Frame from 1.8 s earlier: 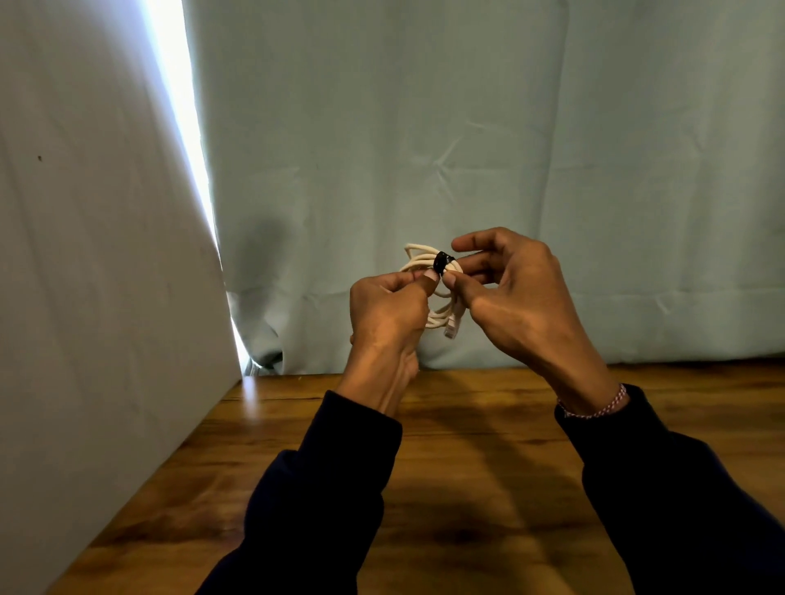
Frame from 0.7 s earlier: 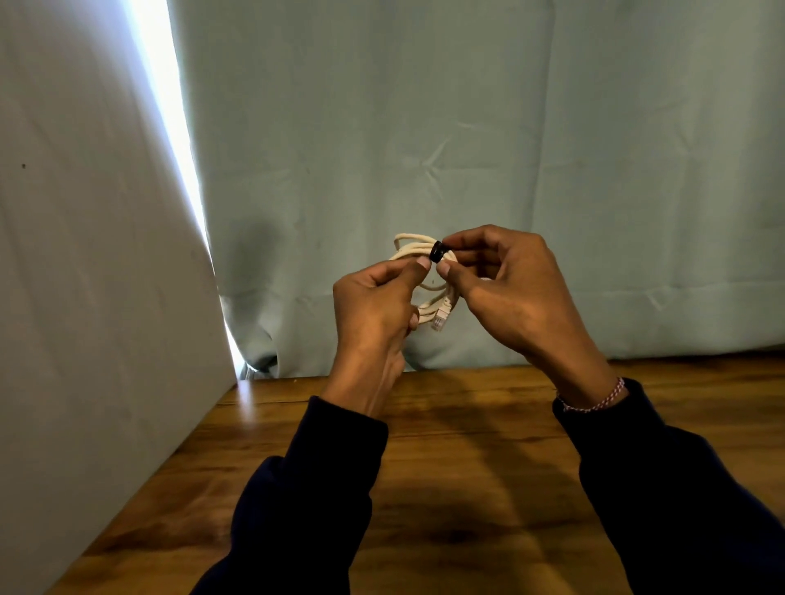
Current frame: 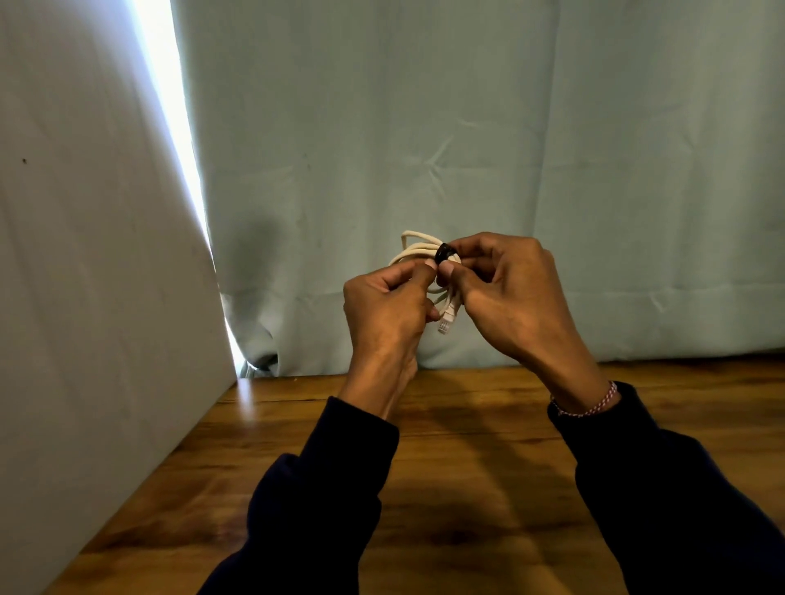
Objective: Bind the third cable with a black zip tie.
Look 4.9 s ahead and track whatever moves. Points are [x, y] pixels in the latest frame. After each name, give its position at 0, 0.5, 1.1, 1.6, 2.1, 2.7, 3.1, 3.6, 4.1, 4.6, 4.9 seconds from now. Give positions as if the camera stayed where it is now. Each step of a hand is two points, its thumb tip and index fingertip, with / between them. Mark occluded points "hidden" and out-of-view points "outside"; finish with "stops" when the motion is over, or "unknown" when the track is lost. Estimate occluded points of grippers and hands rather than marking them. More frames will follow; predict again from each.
coiled white cable with black tie: [428, 272] [434, 271] [429, 276] [429, 292] [429, 300] [420, 296] [419, 296] [421, 294] [417, 301] [411, 306] [397, 276]
left hand: [429, 263]/[434, 260] [431, 265]/[438, 264] [399, 266]/[412, 281] [427, 271]/[440, 275] [422, 265]/[436, 260] [411, 254]/[424, 265] [410, 250]/[427, 281] [415, 275]/[418, 274] [408, 273]/[425, 286] [410, 272]/[424, 291] [379, 244]/[394, 261]
right hand: [443, 261]/[443, 242] [441, 264]/[442, 245] [451, 322]/[436, 285] [442, 264]/[446, 263] [448, 268]/[461, 288] [437, 255]/[416, 260] [441, 255]/[427, 263] [439, 251]/[429, 258] [431, 255]/[422, 265] [425, 265]/[411, 272] [427, 255]/[439, 262]

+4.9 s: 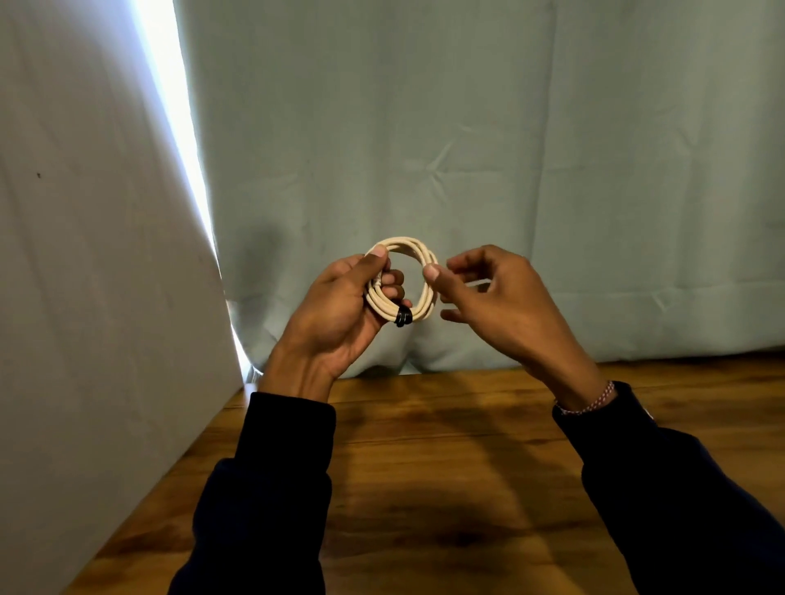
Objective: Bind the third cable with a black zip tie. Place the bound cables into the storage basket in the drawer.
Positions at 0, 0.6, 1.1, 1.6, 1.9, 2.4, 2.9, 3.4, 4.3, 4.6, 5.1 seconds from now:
coiled white cable with black tie: [401, 281] [424, 282] [426, 283] [439, 288] [442, 279] [426, 279] [432, 290] [434, 284] [601, 383] [582, 463] [540, 487]
left hand: [382, 250]/[398, 266] [398, 253]/[416, 276] [409, 265]/[423, 257] [420, 271]/[425, 251] [392, 297]/[416, 290] [405, 280]/[397, 267] [413, 291]/[416, 293] [415, 270]/[418, 277] [533, 343]/[540, 353] [528, 415]/[531, 424] [503, 445]/[497, 457]
right hand: [430, 260]/[441, 266] [432, 285]/[429, 271] [430, 275]/[444, 253] [440, 282]/[442, 264] [445, 297]/[444, 261] [454, 261]/[455, 243] [446, 295]/[437, 281] [452, 287]/[450, 270] [596, 365]/[593, 352] [600, 440]/[593, 426] [661, 447]/[655, 445]

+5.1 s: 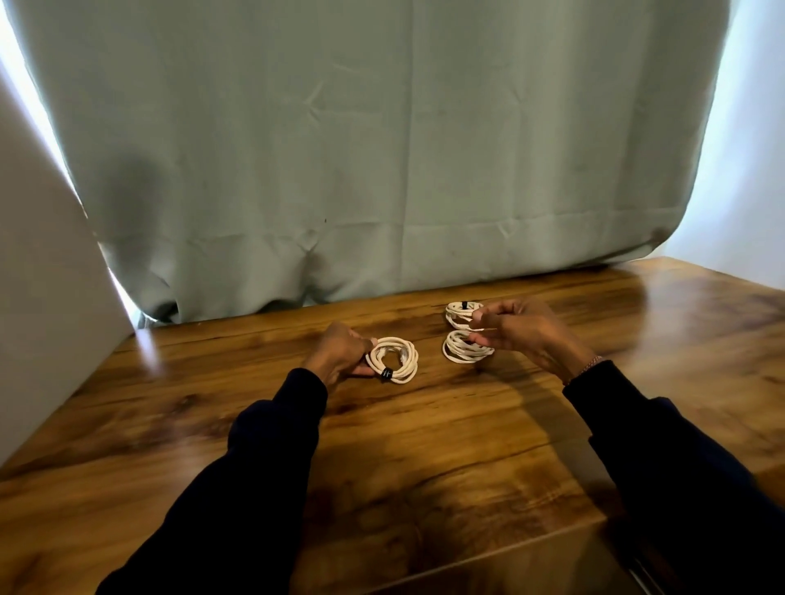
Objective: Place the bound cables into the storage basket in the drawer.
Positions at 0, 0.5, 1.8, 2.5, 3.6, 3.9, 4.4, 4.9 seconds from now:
coiled white cable with black tie: [467, 347] [467, 347] [474, 325] [644, 357] outside outside outside outside
coiled white cable with black tie: [464, 315] [464, 315] [518, 290] [750, 302] outside outside outside hidden
left hand: [378, 344]/[374, 355] [433, 314]/[421, 325] [467, 320]/[468, 318] [629, 354]/[624, 353] outside outside outside outside/[776, 354]
right hand: [477, 324]/[475, 325] [491, 323]/[490, 323] [522, 286]/[525, 287] [773, 305]/[765, 304] outside outside outside outside

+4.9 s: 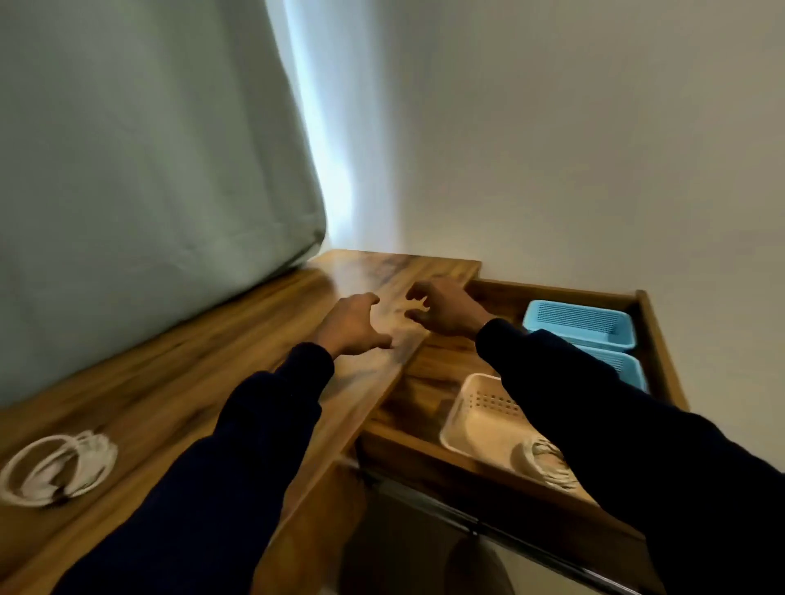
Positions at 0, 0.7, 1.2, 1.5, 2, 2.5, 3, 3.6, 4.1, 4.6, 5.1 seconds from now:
coiled white cable with black tie: [59, 469] [59, 469] [52, 474] [135, 416] [320, 317] [450, 298] [533, 288] [584, 272] [586, 294] [590, 293] [642, 308]
left hand: [397, 343]/[376, 297] [3, 507]/outside outside [88, 471]/[68, 431] [276, 335]/[283, 358] [428, 314]/[430, 318] [496, 305]/[507, 312] [552, 294]/[548, 295] [543, 314]/[545, 309] [543, 317]/[543, 312] [586, 325]/[577, 304]
right hand: [406, 314]/[409, 298] [105, 426]/[120, 408] [47, 462]/[82, 442] [129, 409]/[151, 382] [329, 329]/[320, 313] [453, 299]/[445, 292] [529, 302]/[524, 303] [575, 305]/[578, 304] [584, 327]/[590, 329] [586, 324]/[603, 328] [636, 311]/[634, 312]

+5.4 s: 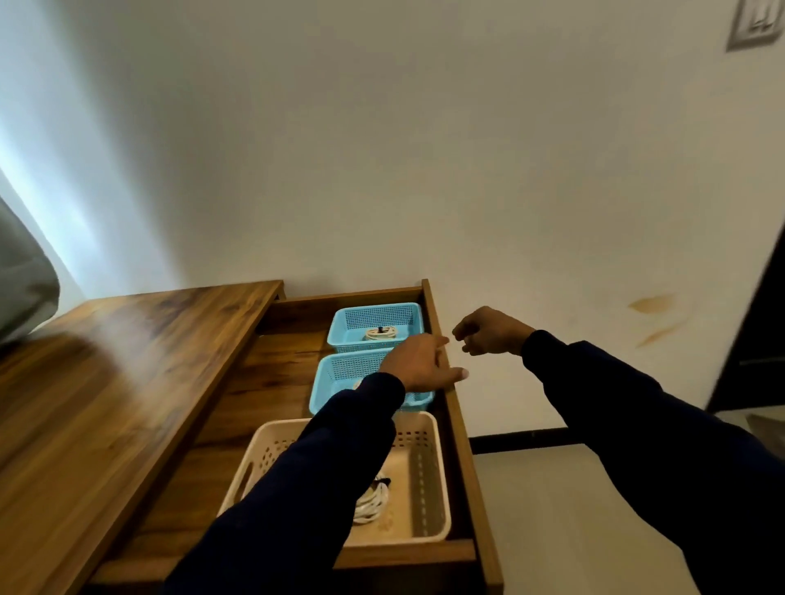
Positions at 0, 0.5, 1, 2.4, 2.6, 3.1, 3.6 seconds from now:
wooden drawer: [321, 415] [315, 418] [276, 429] [240, 403] [236, 403] stops
left hand: [466, 370]/[444, 339] [462, 400]/[455, 375] [392, 396]/[373, 346] [250, 426]/[189, 385] [241, 413]/[187, 389] [233, 421]/[190, 392] [221, 427]/[188, 398]
right hand: [472, 345]/[459, 338] [469, 372]/[443, 356] [391, 389]/[381, 332] [256, 414]/[205, 359] [240, 415]/[206, 361] [234, 413]/[211, 361] [230, 416]/[211, 362]

